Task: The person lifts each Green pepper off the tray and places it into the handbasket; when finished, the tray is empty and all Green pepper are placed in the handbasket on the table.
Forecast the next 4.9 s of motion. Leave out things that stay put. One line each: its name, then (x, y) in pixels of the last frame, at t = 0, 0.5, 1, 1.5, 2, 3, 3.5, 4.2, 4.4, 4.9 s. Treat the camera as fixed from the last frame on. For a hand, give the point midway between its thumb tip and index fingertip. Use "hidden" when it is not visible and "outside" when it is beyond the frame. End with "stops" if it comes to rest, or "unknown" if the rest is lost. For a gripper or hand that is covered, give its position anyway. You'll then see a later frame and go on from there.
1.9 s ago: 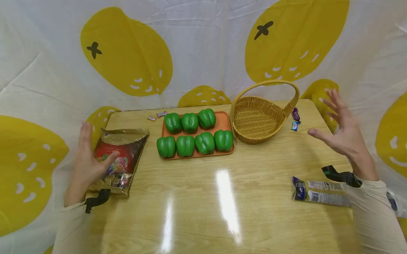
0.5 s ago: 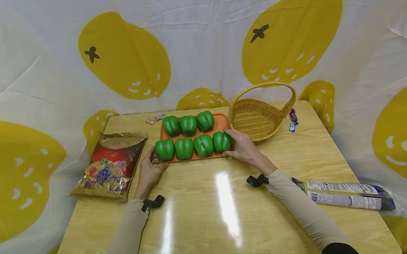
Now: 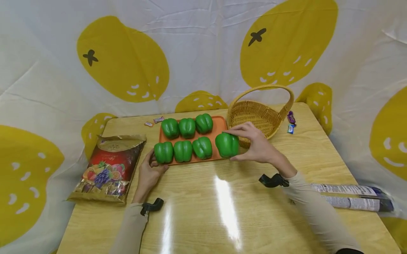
green bell pepper: (227, 145) (253, 114) (245, 109) (241, 115) stops
green bell pepper: (202, 148) (202, 148) (202, 148) (202, 148) (202, 148) (202, 148) (203, 148) (256, 113) (258, 112) (258, 111)
right hand: (229, 146) (256, 116) (247, 109) (241, 115) (244, 114) (205, 148) (201, 150) (258, 114) (259, 111) (260, 111)

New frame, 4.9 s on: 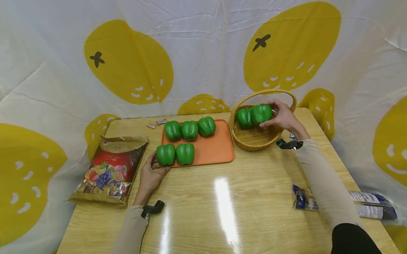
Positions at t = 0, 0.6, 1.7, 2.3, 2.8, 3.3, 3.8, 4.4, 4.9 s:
green bell pepper: (185, 154) (185, 154) (185, 154) (185, 154) (185, 153) (198, 149) (243, 124) (248, 124) (247, 129)
right hand: (263, 114) (265, 117) (258, 119) (196, 149) (183, 155) (200, 150) (249, 123) (252, 122) (250, 128)

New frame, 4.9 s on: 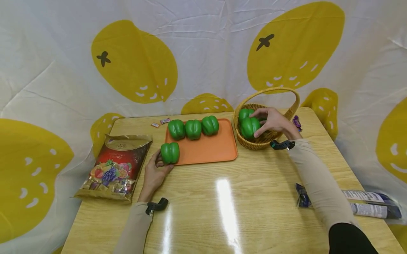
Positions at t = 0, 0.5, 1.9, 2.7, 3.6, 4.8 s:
green bell pepper: (170, 153) (170, 153) (169, 153) (212, 139) (270, 125) (269, 129)
right hand: (253, 127) (252, 130) (169, 153) (216, 139) (274, 125) (273, 130)

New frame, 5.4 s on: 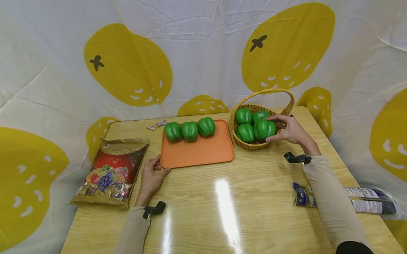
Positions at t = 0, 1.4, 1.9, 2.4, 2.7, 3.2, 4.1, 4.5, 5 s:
green bell pepper: (207, 127) (207, 127) (207, 127) (206, 127) (206, 128) (212, 132) (253, 112) (250, 110) (247, 113)
right hand: (268, 130) (254, 122) (204, 126) (205, 126) (205, 126) (213, 133) (255, 112) (251, 109) (248, 114)

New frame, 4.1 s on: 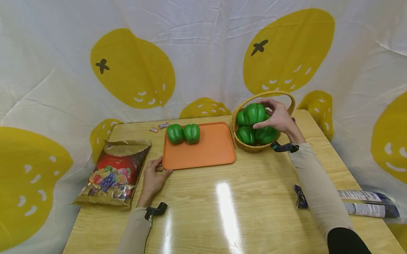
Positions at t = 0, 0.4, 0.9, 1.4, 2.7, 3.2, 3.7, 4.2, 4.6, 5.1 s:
green bell pepper: (254, 114) (252, 112) (248, 115) (248, 116) (252, 117) (245, 116) stops
right hand: (256, 114) (253, 111) (250, 116) (249, 116) (253, 116) (243, 116) (243, 117) (249, 122) (214, 134) (190, 133)

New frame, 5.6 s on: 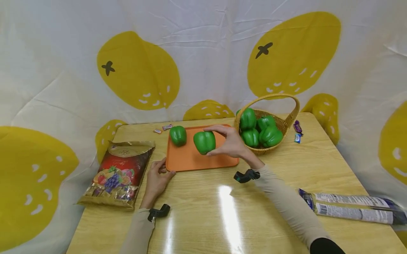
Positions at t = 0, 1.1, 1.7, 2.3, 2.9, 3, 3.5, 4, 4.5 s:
green bell pepper: (205, 143) (268, 117) (264, 116) stops
green bell pepper: (178, 135) (178, 135) (178, 135) (178, 135) (178, 135) (178, 135) (178, 135) (182, 141) (228, 142)
right hand: (206, 142) (272, 115) (266, 113) (265, 114) (259, 125) (242, 135) (182, 133) (181, 141) (232, 144)

